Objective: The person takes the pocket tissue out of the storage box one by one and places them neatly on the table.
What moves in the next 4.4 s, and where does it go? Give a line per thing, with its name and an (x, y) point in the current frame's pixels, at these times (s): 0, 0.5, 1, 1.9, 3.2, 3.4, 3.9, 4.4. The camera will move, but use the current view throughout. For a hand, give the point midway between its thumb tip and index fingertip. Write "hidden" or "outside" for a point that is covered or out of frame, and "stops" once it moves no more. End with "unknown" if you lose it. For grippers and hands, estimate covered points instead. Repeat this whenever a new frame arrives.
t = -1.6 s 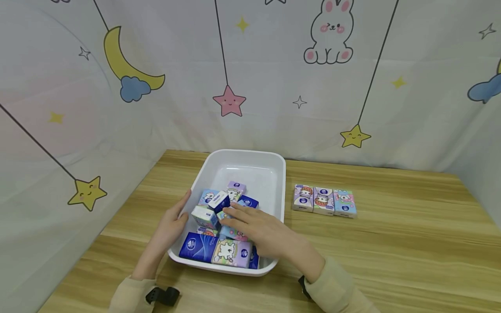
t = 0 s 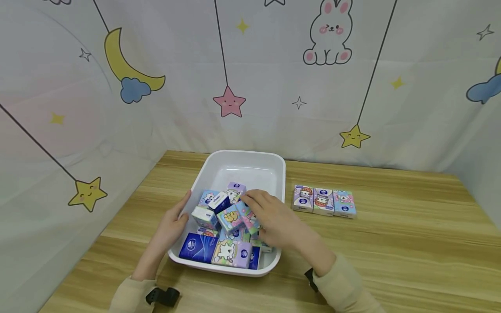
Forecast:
blue tissue pack with pink bear: (250, 217) (261, 206) (281, 195) (322, 184) (356, 190) (360, 193) (364, 196) (365, 200)
right hand: (247, 211) (256, 204) (275, 193) (311, 183) (346, 189) (349, 192) (354, 195) (356, 198)

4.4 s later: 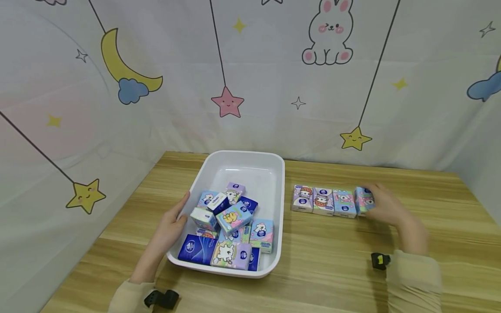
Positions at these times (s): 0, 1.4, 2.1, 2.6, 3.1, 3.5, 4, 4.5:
right hand: (357, 198) (352, 202) (344, 194) (338, 188) (327, 190) (311, 190) (289, 195) (266, 200)

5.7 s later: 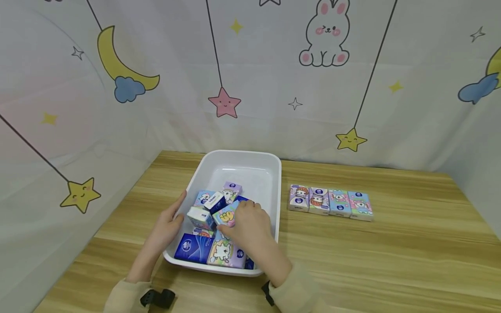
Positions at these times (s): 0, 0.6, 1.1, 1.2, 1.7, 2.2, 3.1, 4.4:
blue tissue pack with yellow duck: (230, 217) (231, 216) (230, 217) (231, 217) (230, 217) (233, 213) (253, 206) (278, 204)
right hand: (227, 219) (225, 219) (227, 220) (228, 220) (228, 216) (230, 212) (251, 203) (273, 202)

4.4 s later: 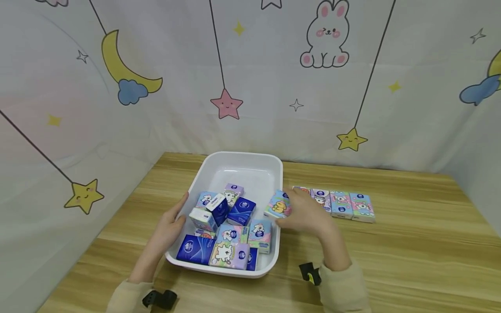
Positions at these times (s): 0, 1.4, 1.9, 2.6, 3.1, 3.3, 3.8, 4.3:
blue tissue pack with yellow duck: (279, 205) (300, 208) (302, 214) (301, 219) stops
right hand: (275, 203) (296, 209) (298, 213) (296, 216) stops

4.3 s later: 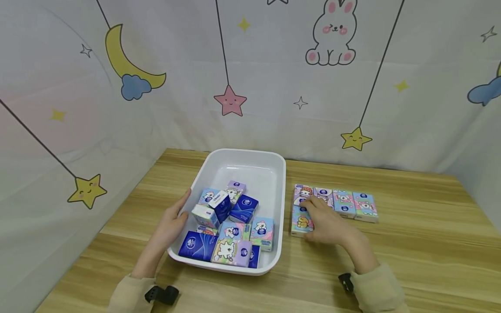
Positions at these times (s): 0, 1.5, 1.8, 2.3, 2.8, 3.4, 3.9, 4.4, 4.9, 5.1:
pastel tissue pack with white animal: (261, 232) (261, 232) (261, 232) (261, 232) (261, 231) (261, 231) (261, 232) (260, 226) (258, 219) (261, 217)
right hand: (297, 218) (272, 211) (262, 218) (256, 226) (254, 226) (257, 229) (258, 229) (256, 225) (256, 219) (257, 217)

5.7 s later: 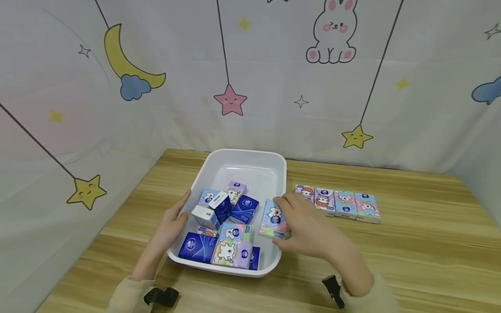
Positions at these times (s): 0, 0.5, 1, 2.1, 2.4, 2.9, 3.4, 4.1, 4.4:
pastel tissue pack with white animal: (274, 218) (296, 221) (314, 222) (327, 224) stops
right hand: (269, 219) (289, 220) (306, 220) (321, 221) (320, 222) (319, 222) (318, 223) (315, 219) (301, 209)

